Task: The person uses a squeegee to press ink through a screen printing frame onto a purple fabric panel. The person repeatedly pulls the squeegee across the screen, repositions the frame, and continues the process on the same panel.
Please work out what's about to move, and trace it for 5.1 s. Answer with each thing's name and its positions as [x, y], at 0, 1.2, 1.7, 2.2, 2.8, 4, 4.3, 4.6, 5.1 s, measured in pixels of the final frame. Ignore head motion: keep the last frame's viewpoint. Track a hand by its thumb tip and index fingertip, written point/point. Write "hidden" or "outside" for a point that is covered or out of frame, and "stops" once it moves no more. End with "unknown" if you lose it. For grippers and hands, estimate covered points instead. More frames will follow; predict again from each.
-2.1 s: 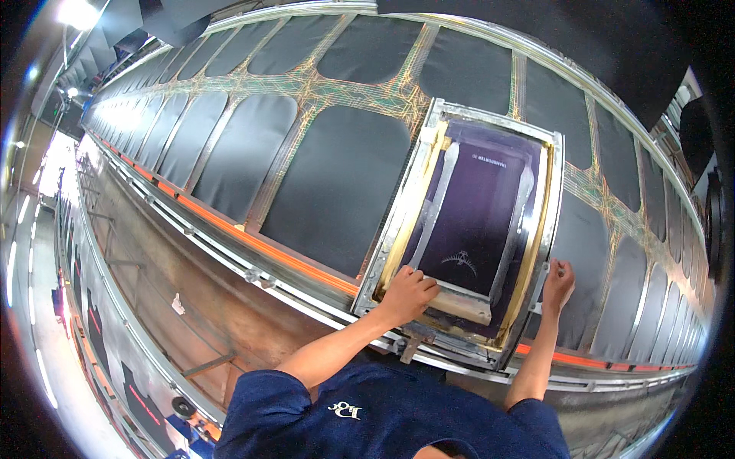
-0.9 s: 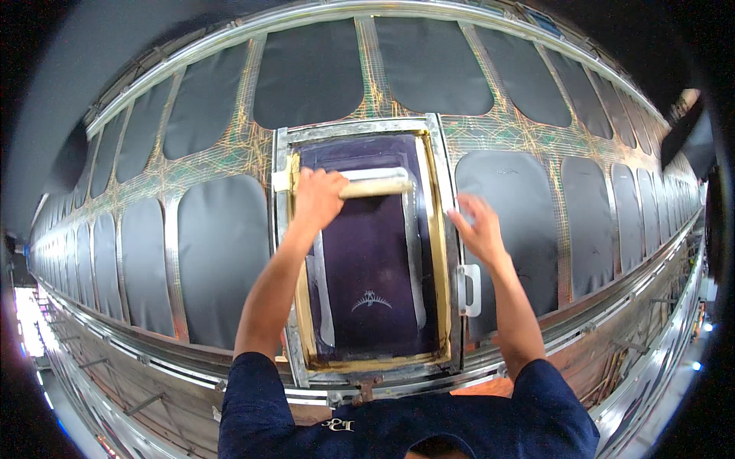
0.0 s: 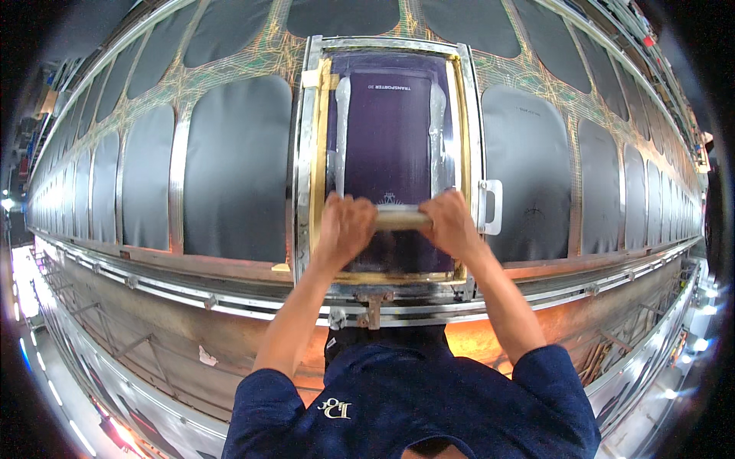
metal screen printing frame with purple mesh: [388, 158] [239, 159] [259, 169] [245, 163] [245, 163] [157, 174] [174, 175] [156, 178] [156, 178]
wooden-handled squeegee: [396, 218] [239, 273] [236, 179] [246, 77] [241, 239] [153, 268] [152, 235] [155, 138] [157, 123]
left hand: [368, 224]/[370, 213] [223, 284]/[220, 269] [216, 182]/[220, 173] [230, 92]/[226, 86] [223, 239]/[225, 229] [146, 275]/[144, 262] [143, 234]/[143, 228] [144, 147]/[145, 143] [148, 132]/[146, 129]
right hand: [419, 226]/[421, 207] [335, 162]/[344, 171] [332, 179]/[343, 183] [257, 85]/[266, 74] [255, 243]/[259, 231] [199, 175]/[211, 183] [208, 180]/[219, 186] [168, 149]/[179, 140] [165, 128]/[170, 121]

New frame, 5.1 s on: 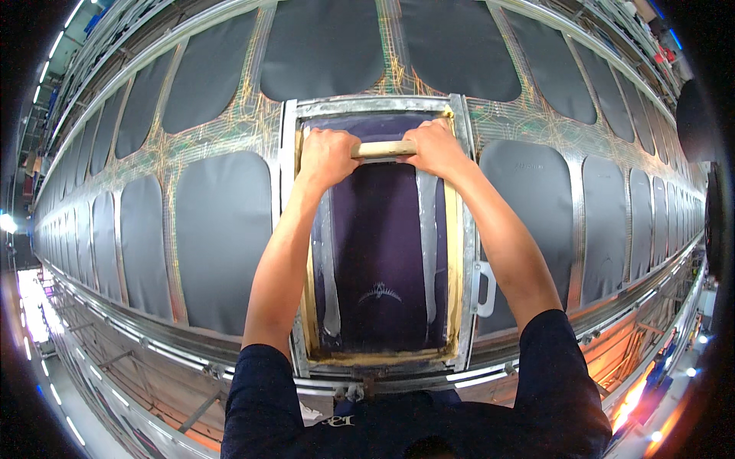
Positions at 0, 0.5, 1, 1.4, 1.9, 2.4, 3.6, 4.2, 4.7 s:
metal screen printing frame with purple mesh: [378, 235] [378, 235] [380, 239] [251, 244] [226, 259] [208, 243] [228, 244] [153, 243] [168, 238]
wooden-handled squeegee: [380, 149] [391, 329] [389, 340] [278, 339] [239, 339] [222, 178] [243, 326] [167, 324] [155, 302]
left hand: [358, 160]/[353, 153] [366, 331]/[365, 326] [360, 340]/[363, 335] [257, 346]/[257, 338] [218, 337]/[220, 330] [204, 186]/[202, 180] [226, 325]/[227, 318] [161, 330]/[156, 320] [146, 300]/[146, 294]
right hand: [400, 161]/[406, 151] [411, 335]/[412, 315] [493, 237]/[497, 238] [364, 252]/[374, 248] [310, 251]/[320, 252] [237, 199]/[252, 174] [332, 250]/[346, 253] [215, 248]/[226, 252] [198, 254]/[207, 260]

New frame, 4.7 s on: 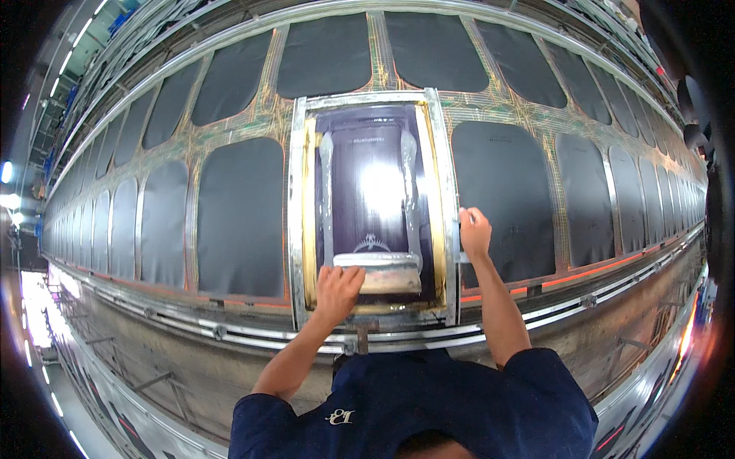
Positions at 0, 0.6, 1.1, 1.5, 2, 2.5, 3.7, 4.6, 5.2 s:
metal screen printing frame with purple mesh: [371, 204] [371, 204] [371, 204] [371, 204] [359, 200] [245, 208] [254, 214] stops
wooden-handled squeegee: [380, 279] [365, 121] [377, 219] [383, 284] [370, 292] [246, 307] [241, 257] [264, 174] [215, 172]
left hand: [354, 280]/[361, 270] [349, 131]/[347, 124] [353, 223]/[357, 217] [353, 293]/[359, 281] [339, 296]/[343, 290] [232, 316]/[233, 302] [225, 267]/[227, 250] [260, 163]/[270, 162] [212, 190]/[206, 188]
right hand: [463, 209]/[465, 218] [385, 130]/[388, 117] [399, 225]/[399, 214] [439, 225]/[448, 218] [463, 198]/[468, 206] [318, 211]/[325, 216] [426, 325]/[431, 324] stops

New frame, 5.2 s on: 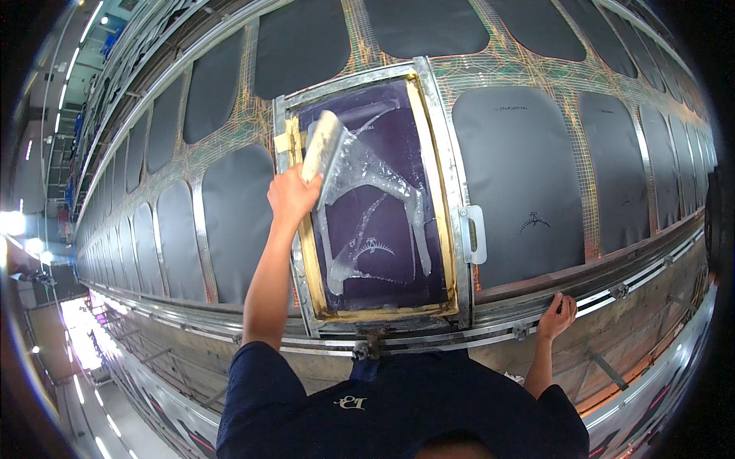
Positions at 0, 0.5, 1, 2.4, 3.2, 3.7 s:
metal screen printing frame with purple mesh: [370, 197] [370, 197] [370, 197] [374, 196] [247, 218] [261, 223]
wooden-handled squeegee: [318, 153] [300, 144] [352, 147] [386, 284] [258, 303] [260, 285]
left hand: [319, 177]/[306, 175] [310, 163]/[297, 163] [330, 156]/[331, 148] [359, 289]/[360, 279] [245, 312]/[242, 304] [242, 288]/[244, 280]
right hand: [559, 295]/[559, 296] [559, 295]/[558, 297] [440, 165]/[442, 138] [480, 190]/[488, 190] [322, 216]/[330, 216] [325, 221]/[337, 222]

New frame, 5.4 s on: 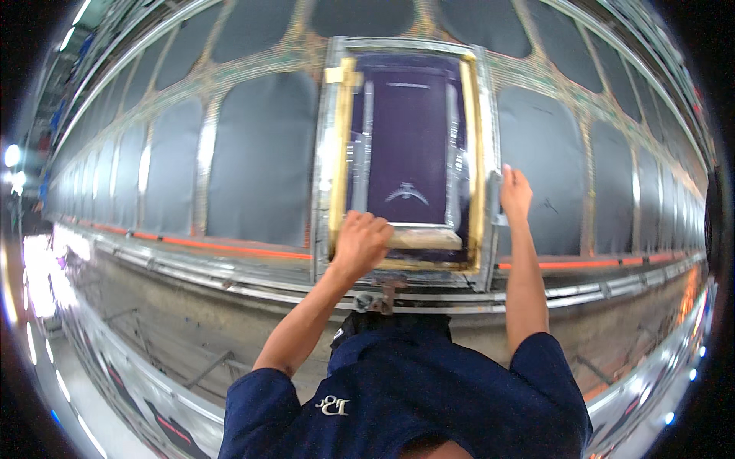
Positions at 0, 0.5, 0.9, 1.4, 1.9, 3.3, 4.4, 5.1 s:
metal screen printing frame with purple mesh: [407, 153] [298, 149] [254, 152] [258, 147] [258, 147] [193, 158] [187, 161] [187, 161]
wooden-handled squeegee: [418, 239] [311, 240] [262, 251] [271, 99] [276, 81] [187, 228] [181, 101] [174, 199]
left hand: [382, 242]/[385, 237] [284, 247]/[289, 236] [242, 254]/[244, 244] [249, 107]/[252, 99] [261, 93]/[259, 85] [173, 234]/[174, 225] [177, 112]/[175, 105] [163, 197]/[163, 195]
right hand: [506, 167]/[509, 174] [424, 152]/[425, 162] [359, 152]/[364, 165] [325, 119]/[339, 113] [289, 88]/[299, 81] [260, 154]/[268, 162] [182, 107]/[190, 92] [188, 202]/[185, 193]

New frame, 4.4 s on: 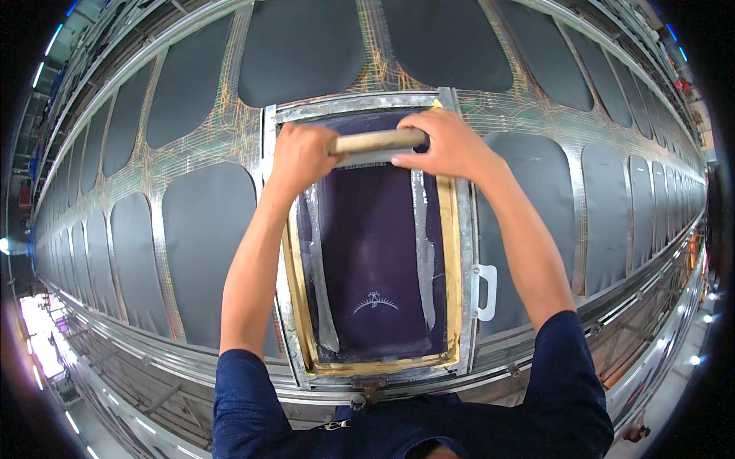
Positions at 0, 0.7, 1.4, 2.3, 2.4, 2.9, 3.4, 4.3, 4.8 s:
metal screen printing frame with purple mesh: [371, 243] [371, 243] [375, 243] [239, 249] [240, 253] [227, 257] [227, 257] [226, 258] [142, 261]
wooden-handled squeegee: [370, 142] [387, 310] [388, 350] [237, 350] [227, 321] [201, 169] [213, 248] [231, 350] [160, 343]
left hand: [342, 159]/[334, 146] [352, 311]/[357, 310] [346, 350]/[353, 345] [215, 346]/[217, 340] [203, 318]/[206, 310] [190, 184]/[185, 175] [199, 255]/[197, 252] [212, 347]/[212, 342] [155, 349]/[148, 339]
right hand: [402, 159]/[406, 131] [415, 308]/[413, 298] [498, 241]/[497, 247] [312, 267]/[323, 269] [310, 272]/[322, 275] [213, 180]/[222, 155] [234, 254]/[234, 244] [316, 263]/[329, 265] [186, 268]/[196, 270]

